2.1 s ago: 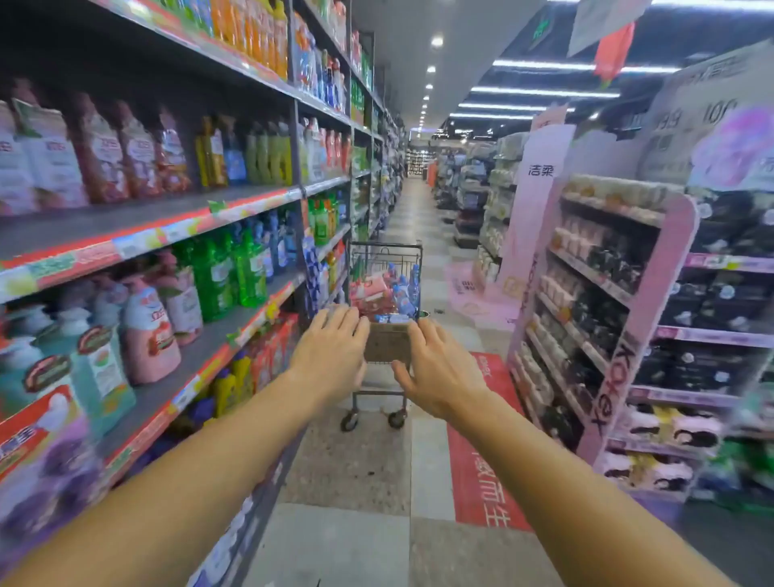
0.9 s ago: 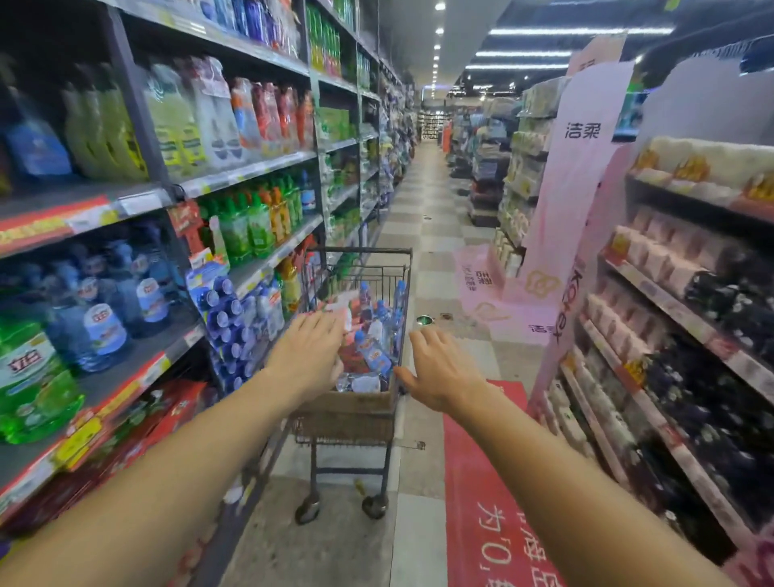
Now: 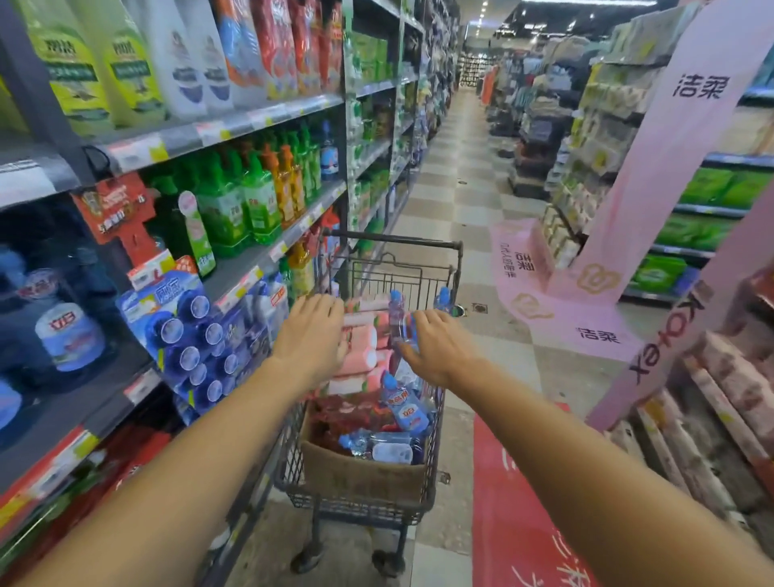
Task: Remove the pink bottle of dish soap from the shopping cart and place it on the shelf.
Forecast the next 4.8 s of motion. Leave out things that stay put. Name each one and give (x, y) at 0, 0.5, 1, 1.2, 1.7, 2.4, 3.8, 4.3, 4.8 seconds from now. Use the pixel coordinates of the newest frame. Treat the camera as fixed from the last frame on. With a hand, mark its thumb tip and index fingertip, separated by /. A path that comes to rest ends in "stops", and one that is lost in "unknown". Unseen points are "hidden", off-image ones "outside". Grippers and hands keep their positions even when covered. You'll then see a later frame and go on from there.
pink pomegranate dish soap pump bottle: (354, 362) (354, 362) (354, 362) (354, 362) (343, 362) (336, 368) hidden hidden hidden
pink pomegranate dish soap pump bottle: (357, 339) (357, 339) (357, 339) (357, 339) (340, 342) (354, 355) outside hidden hidden
left hand: (340, 334)/(337, 306) (352, 320)/(340, 310) (343, 346)/(337, 355) (340, 355)/(337, 361) (333, 341)/(321, 367) (340, 349)/(322, 360) unknown
right hand: (400, 340)/(414, 321) (392, 320)/(401, 306) (369, 336)/(370, 334) (358, 326)/(360, 324) (337, 327)/(342, 321) (338, 349)/(358, 343) outside unknown

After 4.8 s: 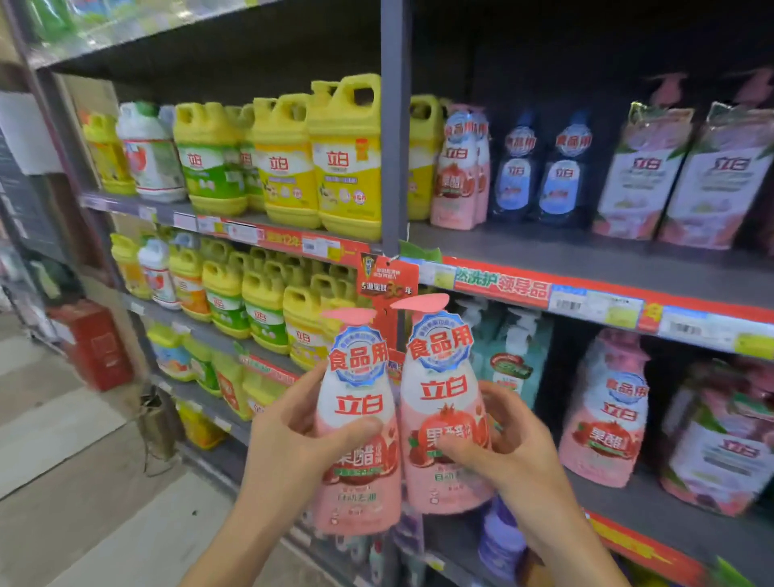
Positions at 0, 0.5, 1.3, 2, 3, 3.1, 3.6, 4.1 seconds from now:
pink pomegranate dish soap pump bottle: (357, 430) (386, 237) (445, 157) (448, 178) (446, 173) (448, 172) (449, 171) (444, 167)
pink pomegranate dish soap pump bottle: (443, 411) (470, 239) (522, 161) (524, 188) stops
left hand: (380, 438)/(360, 372) (396, 228)/(391, 197) (456, 140)/(451, 119) (454, 162)/(441, 139) (463, 196)/(425, 152) (463, 196)/(426, 153) (459, 196)/(427, 154) (454, 209)/(442, 173)
right hand: (440, 457)/(458, 394) (449, 258)/(474, 228) (486, 172)/(524, 158) (498, 201)/(521, 184) (483, 219)/(521, 184) stops

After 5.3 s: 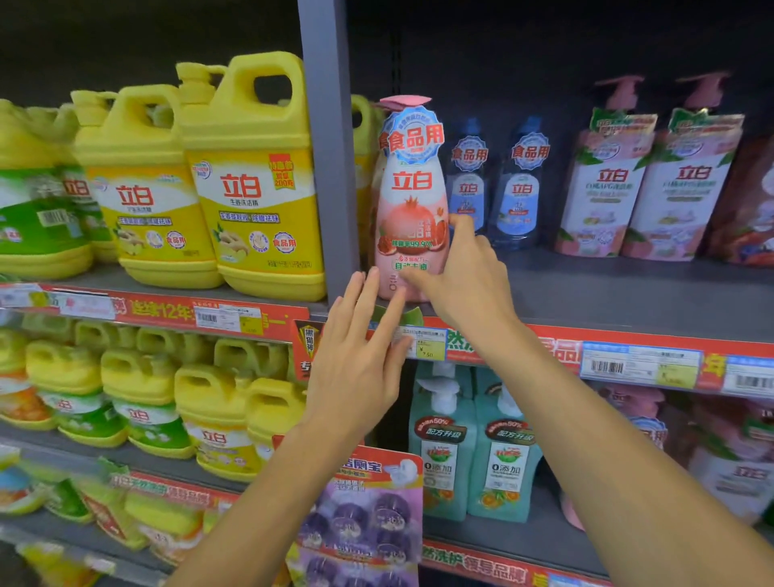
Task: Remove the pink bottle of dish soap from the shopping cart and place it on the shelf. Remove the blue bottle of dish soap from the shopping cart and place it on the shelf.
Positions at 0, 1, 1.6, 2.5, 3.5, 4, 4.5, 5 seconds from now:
pink pomegranate dish soap pump bottle: (411, 203) (396, 217) stops
left hand: (402, 333)/(394, 286) (406, 345)/(398, 288) outside unknown
right hand: (399, 270)/(442, 223) (450, 328)/(468, 287) outside unknown

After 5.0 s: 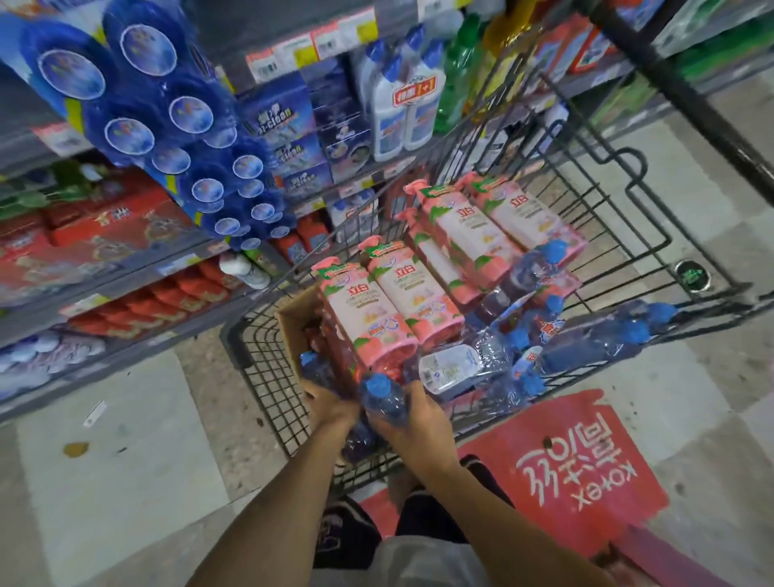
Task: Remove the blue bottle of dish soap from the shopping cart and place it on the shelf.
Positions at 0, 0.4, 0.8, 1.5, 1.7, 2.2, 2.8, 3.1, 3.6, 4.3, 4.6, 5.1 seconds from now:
clear blue dish soap bottle: (336, 405) (334, 400) (328, 407) outside outside hidden hidden hidden hidden hidden hidden hidden
clear blue dish soap bottle: (389, 405) (388, 405) (367, 399) (97, 467) outside hidden hidden hidden hidden hidden hidden hidden
left hand: (372, 392)/(315, 386) (361, 399)/(313, 401) (349, 422)/(319, 390) outside outside unknown
right hand: (370, 412)/(400, 400) (372, 418)/(398, 396) (357, 413)/(363, 377) (65, 479)/(82, 440) outside unknown

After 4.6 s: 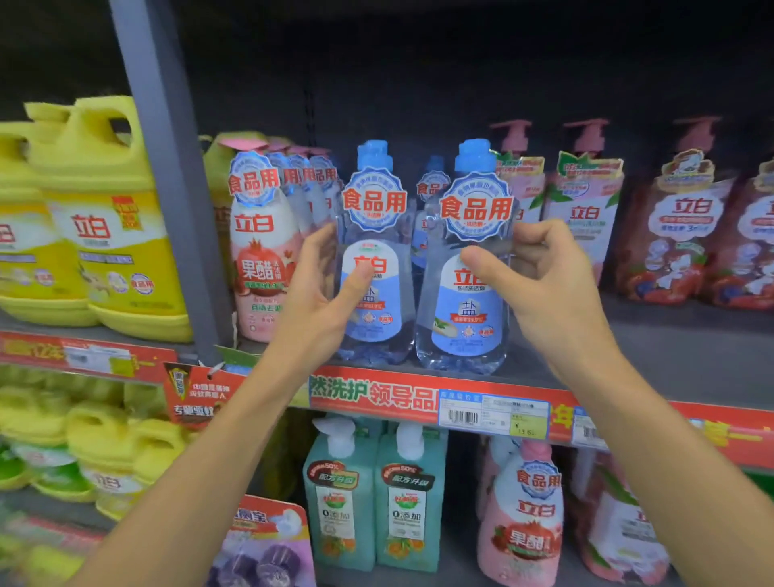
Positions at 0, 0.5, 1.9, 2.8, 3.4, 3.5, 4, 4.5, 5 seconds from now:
clear blue dish soap bottle: (374, 258) (349, 262) (359, 220) (365, 219) stops
clear blue dish soap bottle: (468, 263) (453, 266) (450, 257) (452, 257) (455, 254) (453, 256) (433, 238) (429, 225) (425, 222)
left hand: (371, 266)/(344, 230) (388, 307)/(311, 238) (372, 260)/(327, 215) (386, 267)/(353, 230) (371, 332)/(347, 349) (373, 334)/(344, 351) (371, 338)/(343, 354) (373, 336)/(347, 351) (375, 333)/(348, 349)
right hand: (463, 253)/(500, 238) (425, 328)/(483, 245) (435, 327)/(480, 265) (444, 331)/(484, 270) (435, 341)/(484, 276) (434, 342)/(489, 282) (420, 309)/(468, 264) (417, 278)/(458, 239) (427, 264)/(455, 238)

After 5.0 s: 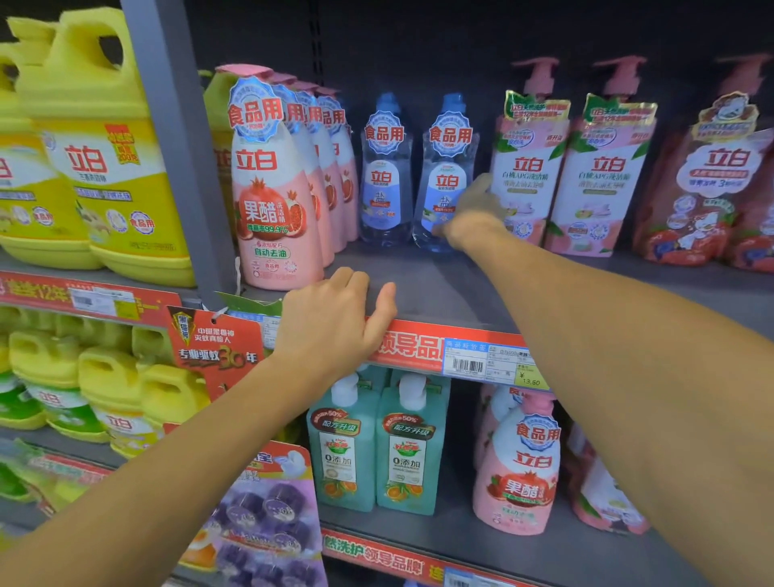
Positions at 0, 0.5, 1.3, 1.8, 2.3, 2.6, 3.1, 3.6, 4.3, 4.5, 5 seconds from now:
left hand: (390, 281)/(362, 300) (387, 283)/(359, 301) (393, 294)/(368, 277) outside outside unknown
right hand: (444, 221)/(475, 194) (443, 234)/(471, 208) (419, 325)/(467, 273) outside unknown

